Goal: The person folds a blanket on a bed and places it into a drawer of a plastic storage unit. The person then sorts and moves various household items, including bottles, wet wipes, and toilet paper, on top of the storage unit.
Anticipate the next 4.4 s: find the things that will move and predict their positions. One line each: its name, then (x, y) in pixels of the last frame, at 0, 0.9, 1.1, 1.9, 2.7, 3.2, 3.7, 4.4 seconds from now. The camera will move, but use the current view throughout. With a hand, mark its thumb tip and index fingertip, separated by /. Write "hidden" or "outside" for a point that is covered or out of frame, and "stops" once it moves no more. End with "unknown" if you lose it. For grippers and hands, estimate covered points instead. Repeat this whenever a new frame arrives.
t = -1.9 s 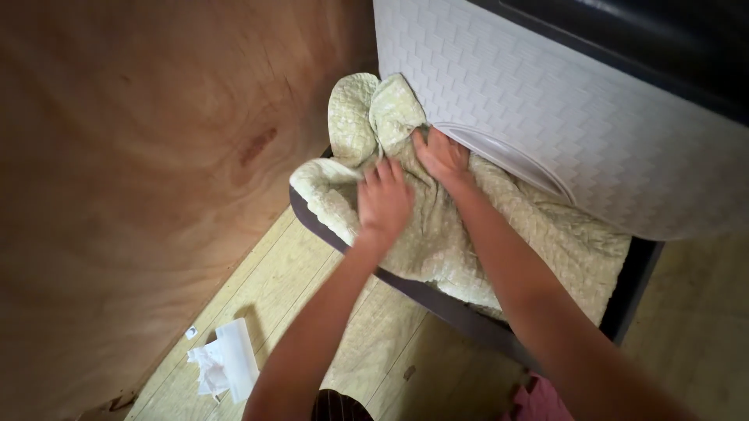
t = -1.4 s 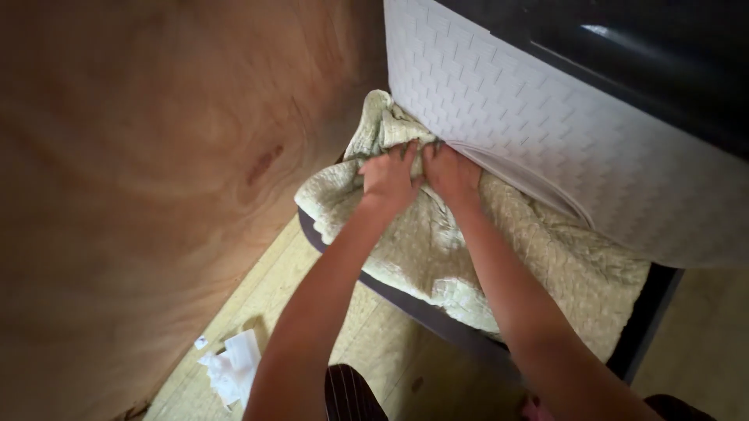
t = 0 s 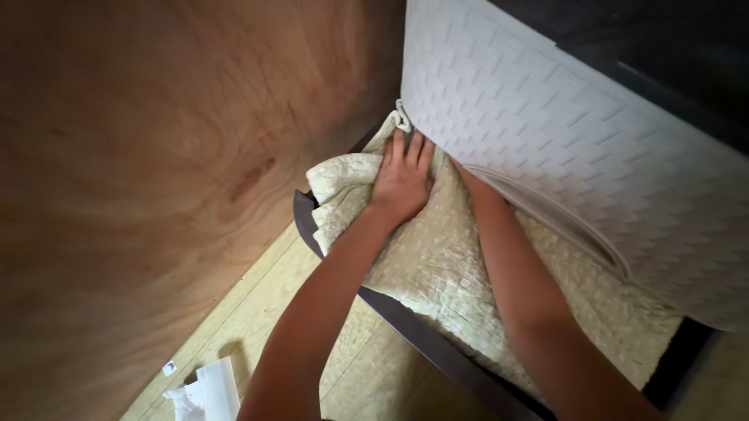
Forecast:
pale green quilted blanket: (462, 263) (472, 256) (488, 265) (501, 277) (491, 279) (500, 267) (497, 266) (492, 252)
left hand: (429, 179)/(425, 136) (410, 240)/(393, 171) (403, 243)/(391, 170) (399, 253)/(404, 205) (494, 277)/(507, 233) (522, 233)/(512, 192) (515, 205)/(502, 166) (497, 169)/(491, 140)
right hand: (458, 123)/(469, 106) (445, 134)/(454, 119) (410, 244)/(424, 196) (493, 366)/(466, 331) (546, 224)/(557, 208) (565, 175)/(578, 154) (561, 183)/(575, 158) (565, 180)/(581, 154)

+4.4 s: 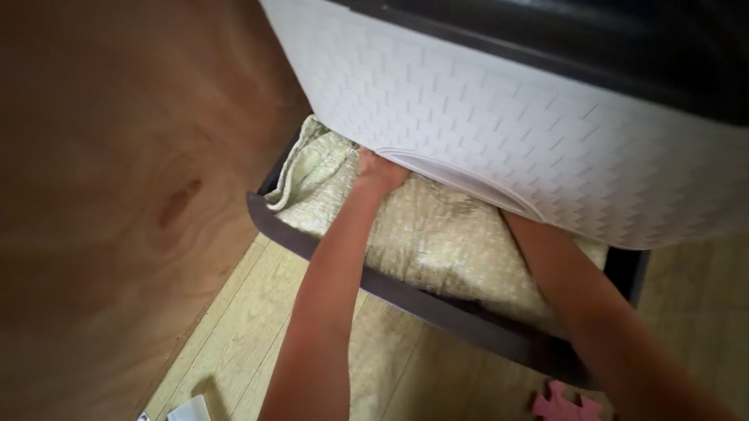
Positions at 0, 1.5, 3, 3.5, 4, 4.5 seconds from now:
dark plastic drawer: (404, 302) (406, 289) (465, 228) (460, 235) stops
translucent white case with tissue: (190, 412) (190, 412) (190, 412) (190, 412) (190, 412) (208, 396)
left hand: (411, 149)/(403, 124) (401, 234)/(359, 170) (480, 211)/(465, 171) (441, 260)/(457, 215) (174, 415)/(125, 405) outside/(189, 403)
right hand: (473, 145)/(484, 120) (508, 282)/(516, 235) (588, 258)/(535, 241) (552, 271)/(518, 248) (427, 348)/(409, 333) (420, 405)/(398, 394)

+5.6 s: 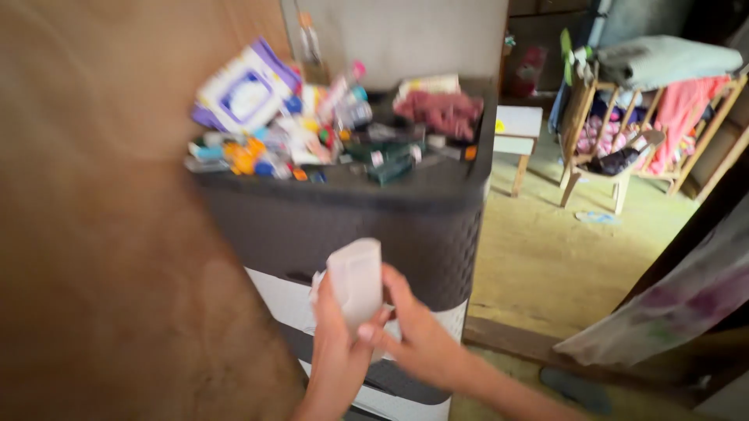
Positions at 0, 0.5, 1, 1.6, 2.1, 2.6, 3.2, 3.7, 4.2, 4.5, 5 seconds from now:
translucent white case with tissue: (355, 287) (344, 179) (373, 111) (451, 32) (435, 74) (441, 56) (427, 16) (358, 74) (242, 171) outside outside
maroon cloth: (440, 112) (440, 112) (427, 114) (496, 49) (478, 100) (485, 89) (496, 67) (473, 56) (447, 109) stops
smoky transparent tray: (451, 96) (451, 96) (451, 96) (451, 96) (451, 96) (476, 98) (462, 57) (429, 4) (392, 113) outside outside
white and green packet: (428, 85) (428, 85) (428, 85) (428, 85) (428, 85) (436, 83) (432, 34) (402, 52) (337, 93) outside outside
left hand: (379, 312)/(339, 265) (364, 208)/(306, 151) (376, 148)/(325, 112) (434, 65)/(388, 54) (423, 89)/(378, 95) (409, 77)/(403, 102) (389, 33)/(385, 50) (354, 22)/(344, 35) (206, 149)/(178, 171) outside outside
right hand: (365, 330)/(374, 268) (461, 141)/(455, 130) (446, 116)/(454, 96) (510, 24)/(494, 22) (502, 77)/(496, 81) (506, 68)/(501, 71) (527, 58)/(520, 56) (475, 46)/(474, 35) (391, 84)/(358, 93) (314, 403)/(268, 394) outside

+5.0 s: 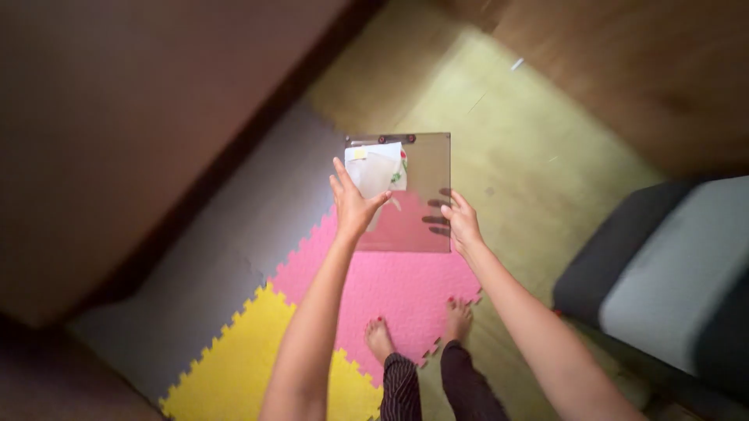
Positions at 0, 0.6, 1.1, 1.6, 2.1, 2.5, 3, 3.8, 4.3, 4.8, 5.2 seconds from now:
translucent white case with tissue: (370, 181) (302, 190) (301, 180) stops
smoky transparent tray: (398, 192) (326, 195) stops
white and green packet: (384, 166) (320, 177) stops
tall bottle with orange cap: hidden hidden hidden hidden hidden hidden hidden hidden hidden (405, 203) (377, 204)
small bottle with pink cap: hidden hidden hidden hidden hidden hidden hidden hidden outside (325, 228) (352, 221)
left hand: (389, 197)/(333, 161) (328, 253)/(319, 240) (440, 237)/(440, 214) unknown
right hand: (444, 208)/(441, 190) (352, 212)/(357, 200) (469, 233)/(468, 216) unknown

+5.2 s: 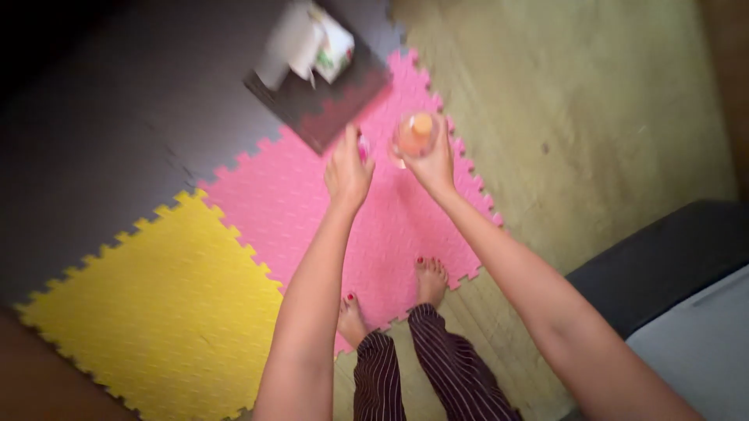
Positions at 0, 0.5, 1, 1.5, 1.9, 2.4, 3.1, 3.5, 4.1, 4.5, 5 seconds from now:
small bottle with pink cap: (362, 147) (378, 159) stops
left hand: (372, 158)/(356, 127) (383, 169)/(362, 123) unknown
right hand: (392, 147)/(426, 114) (407, 153)/(453, 115) unknown

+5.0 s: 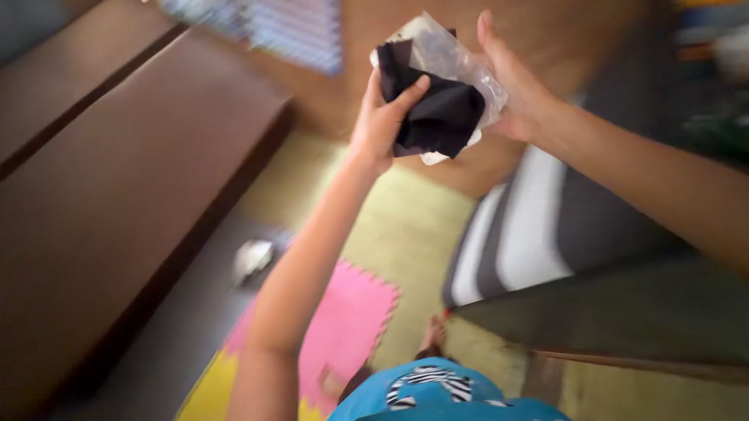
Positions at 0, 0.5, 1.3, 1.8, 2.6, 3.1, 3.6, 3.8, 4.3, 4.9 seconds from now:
black cloth: (433, 111) (187, 265) (253, 313) (221, 299) hidden hidden hidden hidden hidden hidden
maroon booklet with clear plastic wrapper: (445, 64) (194, 247) (256, 303) (226, 293) hidden hidden hidden hidden hidden hidden
white smartphone: (451, 143) (319, 255) (269, 298) (249, 291) hidden hidden hidden hidden hidden hidden
left hand: (426, 80)/(407, 54) (237, 257)/(206, 244) (261, 334)/(247, 334) (251, 301)/(245, 293) (554, 114)/(564, 109) outside outside outside outside outside
right hand: (480, 31)/(433, 66) (242, 264)/(237, 250) (276, 310)/(279, 293) (265, 280)/(266, 282) (744, 13)/outside outside outside outside outside outside

